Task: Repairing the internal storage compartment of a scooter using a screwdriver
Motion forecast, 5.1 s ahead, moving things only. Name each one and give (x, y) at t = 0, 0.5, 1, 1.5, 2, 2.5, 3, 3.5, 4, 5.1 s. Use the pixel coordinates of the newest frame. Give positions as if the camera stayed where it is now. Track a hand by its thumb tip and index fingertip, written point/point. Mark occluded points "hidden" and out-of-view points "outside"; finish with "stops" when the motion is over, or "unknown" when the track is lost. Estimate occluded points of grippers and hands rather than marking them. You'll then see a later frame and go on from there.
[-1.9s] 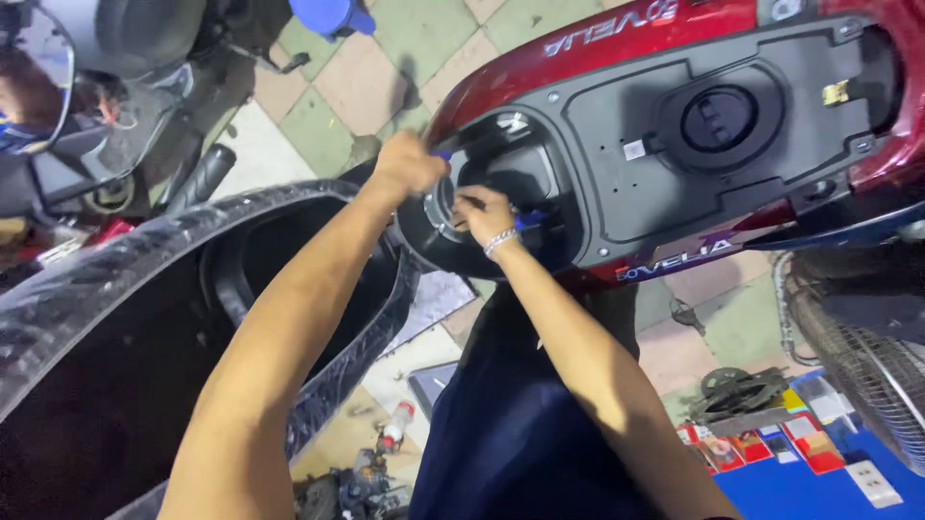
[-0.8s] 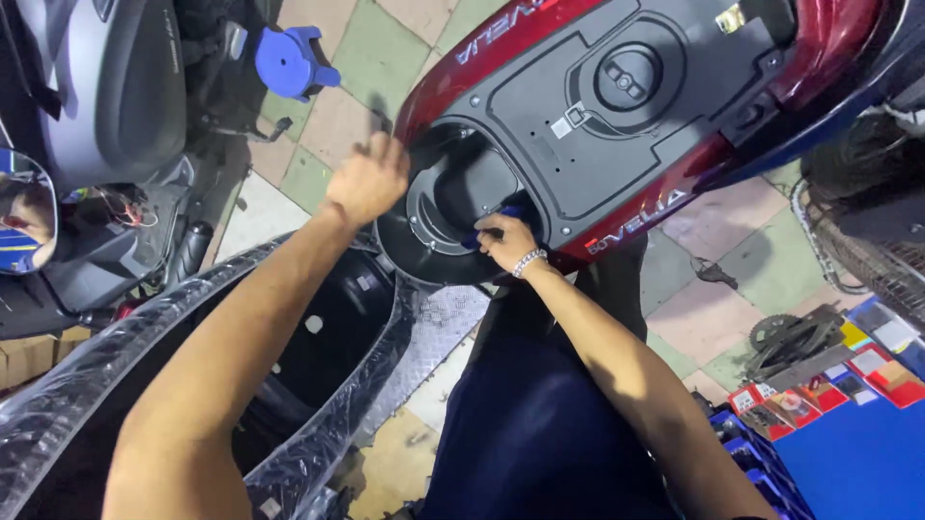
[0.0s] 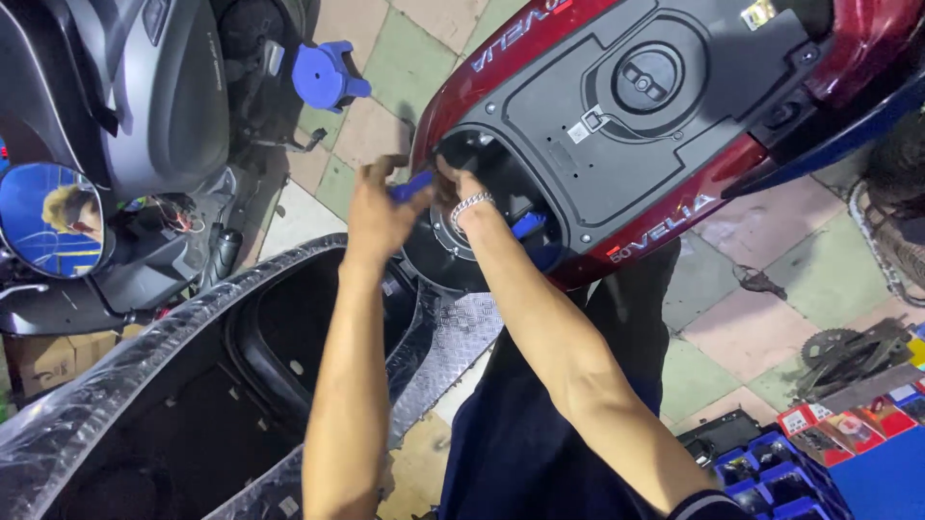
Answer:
blue-handled screwdriver: (422, 181) (419, 190) (426, 195) (488, 241) (498, 295) (492, 294) (487, 292) (489, 295) (433, 280) (462, 296)
left hand: (429, 190)/(405, 167) (408, 200)/(386, 179) (444, 186)/(441, 182) (484, 150)/(479, 164) (466, 282)/(466, 281) (452, 304)/(454, 302) (449, 304)/(451, 301) (450, 307)/(452, 302) (429, 292)/(422, 288) (427, 299)/(450, 297)
right hand: (434, 155)/(433, 170) (438, 163)/(437, 170) (438, 160)/(444, 171) (471, 201)/(485, 210) (480, 281)/(478, 289) (476, 286)/(482, 289) (476, 287)/(479, 293) (477, 286)/(482, 292) (432, 285)/(444, 291) (465, 293)/(482, 296)

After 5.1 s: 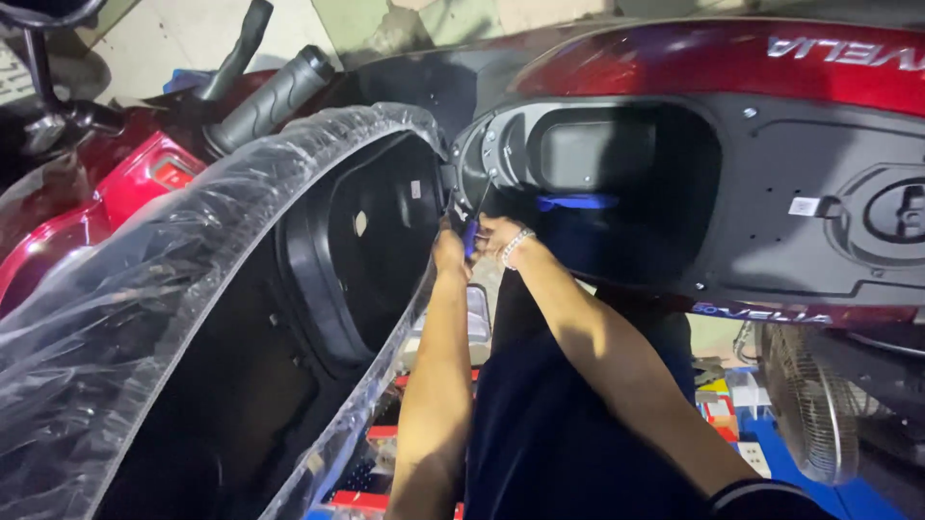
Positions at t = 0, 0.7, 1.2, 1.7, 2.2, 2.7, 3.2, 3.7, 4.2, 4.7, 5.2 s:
left hand: (445, 218)/(467, 225) (453, 226)/(456, 242) (474, 239)/(461, 234) (485, 234)/(472, 218) (476, 232)/(462, 230) (470, 228)/(453, 228) (479, 233)/(465, 224) (472, 234)/(456, 232) (471, 235)/(444, 231) (444, 220)/(472, 237) (457, 214)/(451, 252)
right hand: (474, 220)/(484, 227) (469, 209)/(469, 217) (471, 202)/(474, 209) (473, 193)/(482, 202) (466, 191)/(470, 200) (474, 203)/(473, 206) (473, 198)/(473, 206) stops

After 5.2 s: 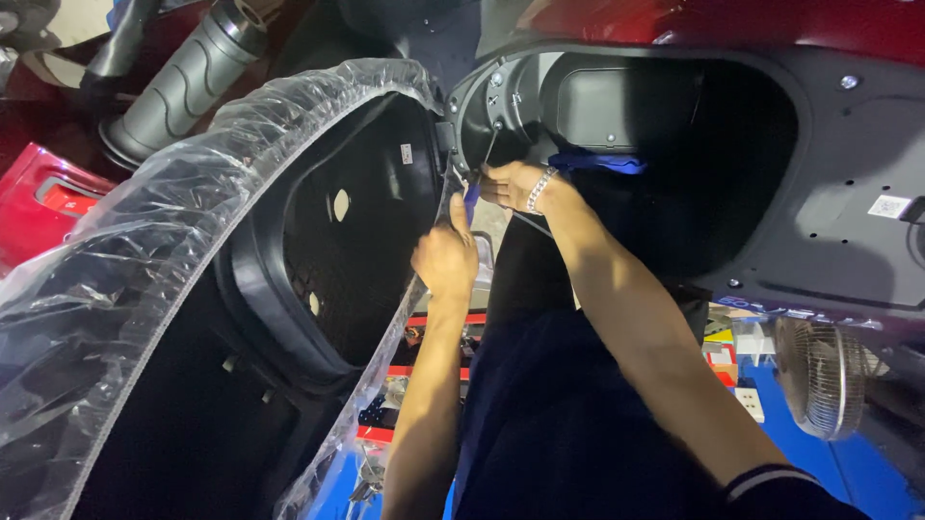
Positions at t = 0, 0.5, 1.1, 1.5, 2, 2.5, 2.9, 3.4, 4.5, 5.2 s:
blue-handled screwdriver: (476, 188) (477, 184) (486, 210) (496, 218) (560, 245) (540, 218) (507, 193) (502, 183) (463, 155) (471, 159)
left hand: (465, 200)/(458, 238) (468, 201)/(451, 209) (507, 122)/(504, 133) (513, 117)/(513, 127) (533, 113)/(495, 89) (516, 132)/(514, 119) (495, 154)/(493, 145) (495, 163)/(488, 152) (455, 152)/(468, 166) (469, 176)/(451, 177)
right hand: (476, 167)/(475, 175) (480, 170)/(478, 174) (490, 184)/(490, 184) (493, 187)/(499, 186) (538, 215)/(547, 222) (523, 173)/(529, 185) (499, 142)/(503, 151) (492, 136)/(497, 145) (465, 123)/(461, 135) (467, 126)/(470, 138)

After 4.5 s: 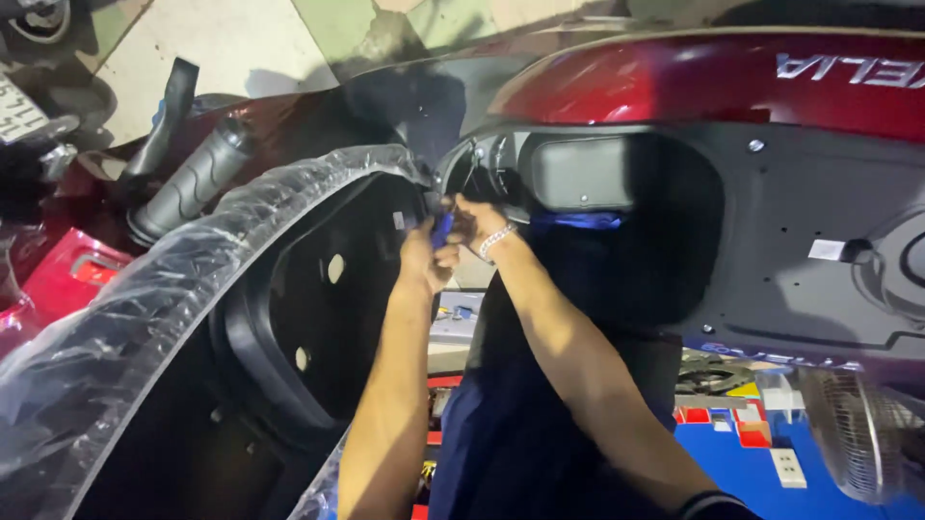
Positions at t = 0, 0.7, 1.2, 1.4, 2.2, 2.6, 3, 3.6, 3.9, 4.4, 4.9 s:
blue-handled screwdriver: (447, 218) (452, 222) (452, 221) (450, 220) (454, 217) (451, 216) (447, 221) (459, 224) (456, 226) (505, 242) (566, 284)
left hand: (436, 216)/(448, 227) (441, 237)/(428, 239) (456, 247)/(432, 242) (449, 247)/(436, 240) (442, 234)/(430, 239) (442, 233)/(424, 239) (444, 239)/(431, 239) (436, 232)/(430, 237) (468, 252)/(453, 236) (471, 213)/(481, 212) (491, 148)/(485, 151)
right hand: (449, 190)/(447, 200) (452, 192)/(456, 202) (453, 199)/(459, 202) (452, 194)/(455, 201) (457, 191)/(459, 198) (454, 187)/(450, 193) (455, 192)/(450, 200) (460, 198)/(452, 197) (457, 195)/(455, 203) (480, 201)/(494, 207) (548, 276)/(542, 272)

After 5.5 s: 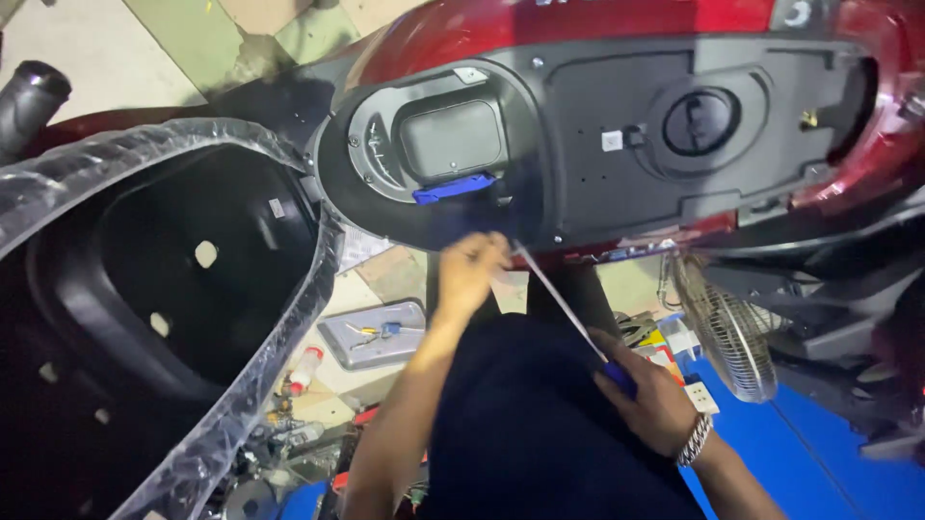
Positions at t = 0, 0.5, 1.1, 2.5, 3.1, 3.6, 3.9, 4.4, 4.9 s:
blue-handled screwdriver: (590, 344) (577, 348) (553, 329) (560, 365) (535, 348) (525, 342) (529, 344) (521, 338) (486, 307)
left hand: (499, 249)/(504, 246) (581, 279)/(564, 261) (560, 247)/(558, 260) (558, 420)/(534, 403) (565, 427)/(536, 400) (544, 394)/(495, 404) (559, 417)/(535, 400) (542, 410)/(510, 388) (558, 417)/(524, 401)
right hand: (596, 381)/(588, 335) (568, 381)/(579, 346) (529, 367)/(546, 383) (569, 339)/(565, 324) (523, 285)/(536, 293) (526, 285)/(528, 287) (532, 277)/(529, 283) (528, 276)/(528, 276) (528, 269)/(526, 269)

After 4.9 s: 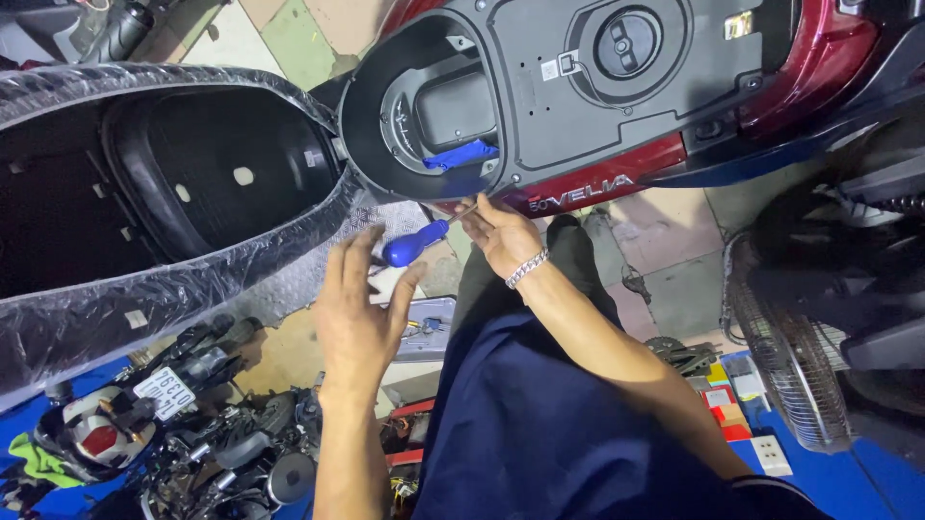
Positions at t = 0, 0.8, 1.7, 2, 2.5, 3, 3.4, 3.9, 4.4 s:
blue-handled screwdriver: (438, 230) (446, 242) (525, 274) (530, 276) (430, 134) (418, 122) (400, 102) (400, 25) outside
left hand: (418, 265)/(385, 240) (507, 191)/(504, 178) (520, 197)/(522, 172) (440, 171)/(427, 170) (387, 150)/(405, 152) (387, 150)/(394, 142) (363, 124)/(363, 107) (367, 15)/(369, 6) outside
right hand: (476, 197)/(481, 201) (475, 189)/(478, 207) (526, 209)/(532, 231) (523, 205)/(517, 223) (450, 78)/(448, 85) (443, 71)/(443, 79) (440, 56)/(441, 64) (459, 96)/(449, 109) outside

